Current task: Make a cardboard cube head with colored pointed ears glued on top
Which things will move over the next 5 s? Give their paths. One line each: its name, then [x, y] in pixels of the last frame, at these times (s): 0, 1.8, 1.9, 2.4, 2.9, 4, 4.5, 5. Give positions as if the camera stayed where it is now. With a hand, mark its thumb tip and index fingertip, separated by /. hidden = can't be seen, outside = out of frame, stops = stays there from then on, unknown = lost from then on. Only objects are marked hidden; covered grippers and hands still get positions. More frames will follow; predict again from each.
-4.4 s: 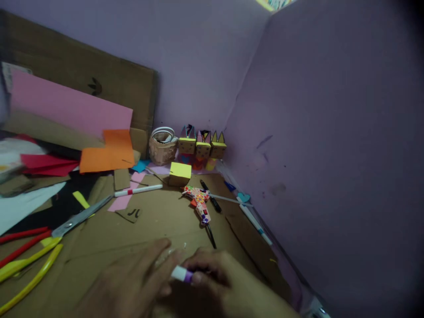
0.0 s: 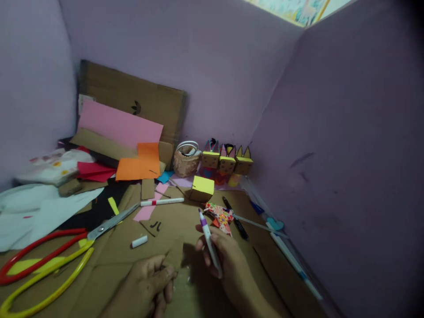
white marker with purple band: [211, 245] [209, 245] [222, 234] [212, 259] [211, 263] [209, 265] [211, 261] [219, 248]
left hand: [178, 262]/[171, 287] [187, 268]/[176, 297] [185, 265]/[174, 293] [181, 263]/[177, 291] [180, 266]/[175, 291] [183, 269]/[177, 289] [182, 265]/[176, 291] [183, 267]/[174, 292]
right hand: [206, 231]/[197, 229] [197, 240]/[199, 235] [209, 230]/[206, 228] [198, 256]/[196, 254] [198, 264]/[192, 261] [194, 266]/[188, 264] [196, 257]/[189, 259] [205, 244]/[200, 243]

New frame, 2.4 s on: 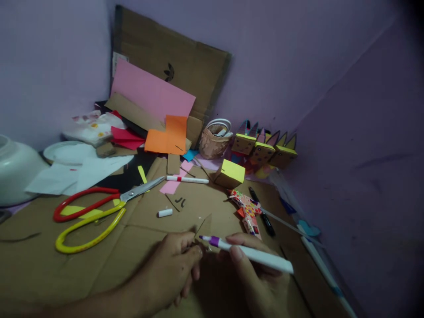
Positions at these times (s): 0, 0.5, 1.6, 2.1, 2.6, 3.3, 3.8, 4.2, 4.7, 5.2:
white marker with purple band: [247, 254] [246, 257] [243, 258] [246, 255] [255, 243] [251, 245] [253, 241] [255, 241] [247, 248] [241, 252]
left hand: [204, 243]/[199, 268] [204, 246]/[198, 268] [207, 250]/[200, 267] [207, 246]/[198, 269] [208, 249]/[197, 269] [208, 249]/[197, 272] [207, 249]/[196, 270] [208, 249]/[196, 271] [208, 251]/[198, 272] [205, 252]/[200, 271]
right hand: [231, 246]/[226, 242] [227, 253]/[223, 249] [224, 253]/[218, 250] [228, 246]/[219, 245] [238, 235]/[231, 232] [233, 237]/[228, 234] [235, 233]/[232, 230] [236, 233]/[233, 229] [232, 241]/[226, 242] [224, 245]/[218, 248]

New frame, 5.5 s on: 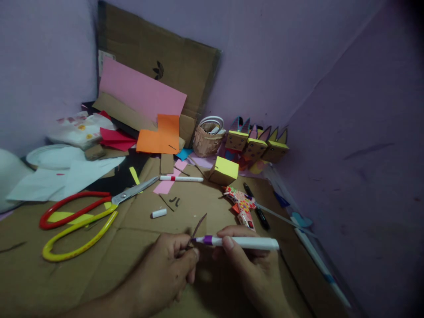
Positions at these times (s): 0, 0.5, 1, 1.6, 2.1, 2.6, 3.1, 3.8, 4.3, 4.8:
white marker with purple band: [236, 242] [234, 241] [237, 241] [233, 241] [238, 228] [223, 239] [249, 240] [244, 239] stops
triangular cardboard ear: [199, 233] [199, 233] [199, 235] [199, 235] [200, 237] [197, 249] [195, 253] stops
left hand: [201, 250]/[194, 271] [202, 251]/[194, 271] [202, 250]/[193, 273] [199, 253]/[194, 271] [203, 248]/[191, 273] [203, 245]/[194, 252] [201, 249]/[194, 255] stops
right hand: [222, 236]/[217, 242] [220, 235]/[216, 239] [222, 235]/[219, 237] [220, 235]/[215, 244] [221, 227]/[222, 213] [201, 250]/[206, 230] [238, 236]/[231, 230] [233, 235]/[225, 235] [234, 235]/[226, 236] [233, 234]/[224, 239]

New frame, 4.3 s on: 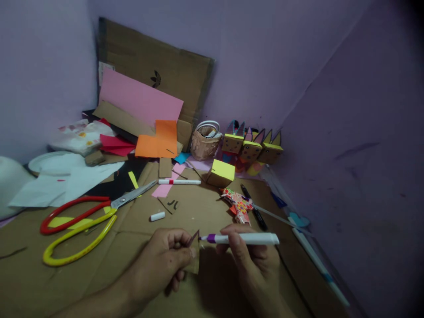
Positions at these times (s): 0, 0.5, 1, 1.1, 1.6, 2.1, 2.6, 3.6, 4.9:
white marker with purple band: [239, 238] [238, 238] [237, 239] [238, 242] [237, 244] [236, 249] [235, 249] [234, 253] [239, 249]
right hand: [229, 235]/[222, 236] [229, 234]/[220, 239] [228, 232]/[220, 243] [228, 234]/[221, 250] [226, 237]/[219, 247] [224, 242]/[218, 253] [224, 243]/[217, 254] [221, 244]/[216, 261] [228, 242]/[219, 253]

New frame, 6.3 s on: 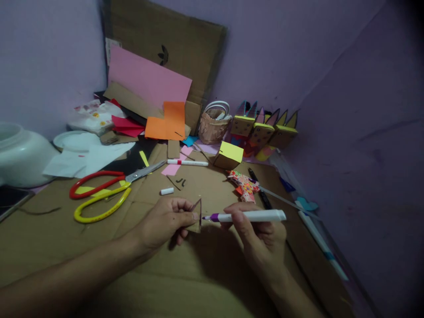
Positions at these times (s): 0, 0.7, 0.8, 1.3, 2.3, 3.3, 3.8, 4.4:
white marker with purple band: [244, 216] [239, 220] [238, 222] [236, 222] [246, 211] [243, 212] [242, 214] [242, 218]
right hand: [232, 212]/[225, 216] [226, 217]/[219, 222] [223, 219]/[217, 224] [223, 219]/[217, 226] [233, 208]/[228, 204] [231, 211]/[224, 208] [229, 213]/[223, 209] [229, 215]/[223, 215]

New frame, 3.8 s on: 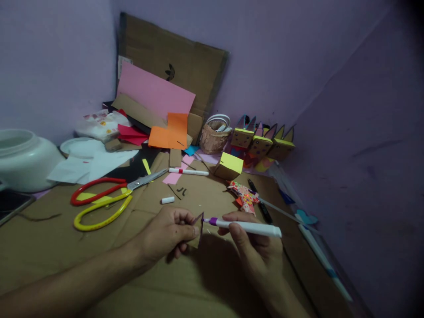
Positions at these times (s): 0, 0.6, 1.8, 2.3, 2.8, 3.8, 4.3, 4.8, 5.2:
white marker with purple band: [243, 226] [243, 231] [236, 238] [230, 218] [240, 214] [237, 232] [237, 229] [243, 227] [244, 224]
triangular cardboard ear: [197, 232] [197, 232] [197, 231] [203, 239] [210, 229] [204, 221] stops
left hand: [199, 231]/[195, 233] [201, 230]/[195, 233] [202, 228]/[195, 230] [203, 245]/[201, 245] [209, 238]/[203, 242] [205, 228]/[197, 234] [206, 228]/[196, 235] stops
right hand: [230, 226]/[224, 220] [230, 227]/[224, 227] [224, 236]/[217, 242] [209, 231]/[217, 206] [220, 220]/[229, 202] [227, 231]/[221, 226] [226, 228]/[220, 223] [231, 226]/[226, 219] [231, 223]/[228, 217]

